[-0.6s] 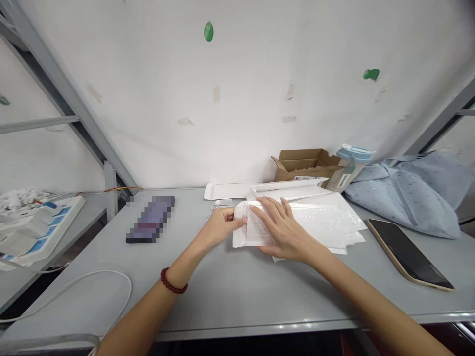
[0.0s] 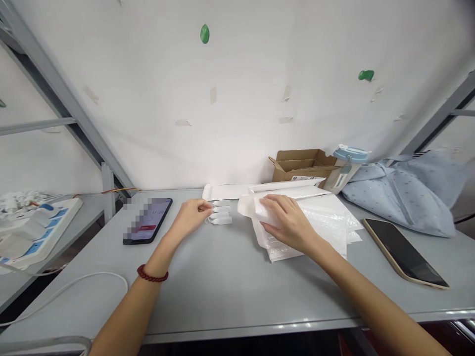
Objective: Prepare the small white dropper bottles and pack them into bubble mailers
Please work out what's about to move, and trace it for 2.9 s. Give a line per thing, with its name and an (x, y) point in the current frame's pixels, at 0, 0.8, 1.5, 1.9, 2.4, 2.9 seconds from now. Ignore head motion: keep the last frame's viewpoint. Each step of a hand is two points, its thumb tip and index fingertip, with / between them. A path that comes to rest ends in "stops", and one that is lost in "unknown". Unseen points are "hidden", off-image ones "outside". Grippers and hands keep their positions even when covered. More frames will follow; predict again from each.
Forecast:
small white dropper bottle: (222, 221) (222, 214) (244, 224) hidden hidden hidden
small white dropper bottle: (220, 215) (220, 215) (220, 215) (220, 215) (219, 216) (236, 211)
left hand: (214, 210)/(213, 211) (211, 219)/(211, 225) (241, 221)/(244, 223) (220, 208)/(222, 208) (210, 221)/(210, 225) (224, 210)/(223, 214)
right hand: (266, 219)/(259, 204) (266, 218)/(260, 204) (262, 225)/(254, 212) (263, 221)/(257, 208) (265, 219)/(259, 205) (264, 222)/(256, 210)

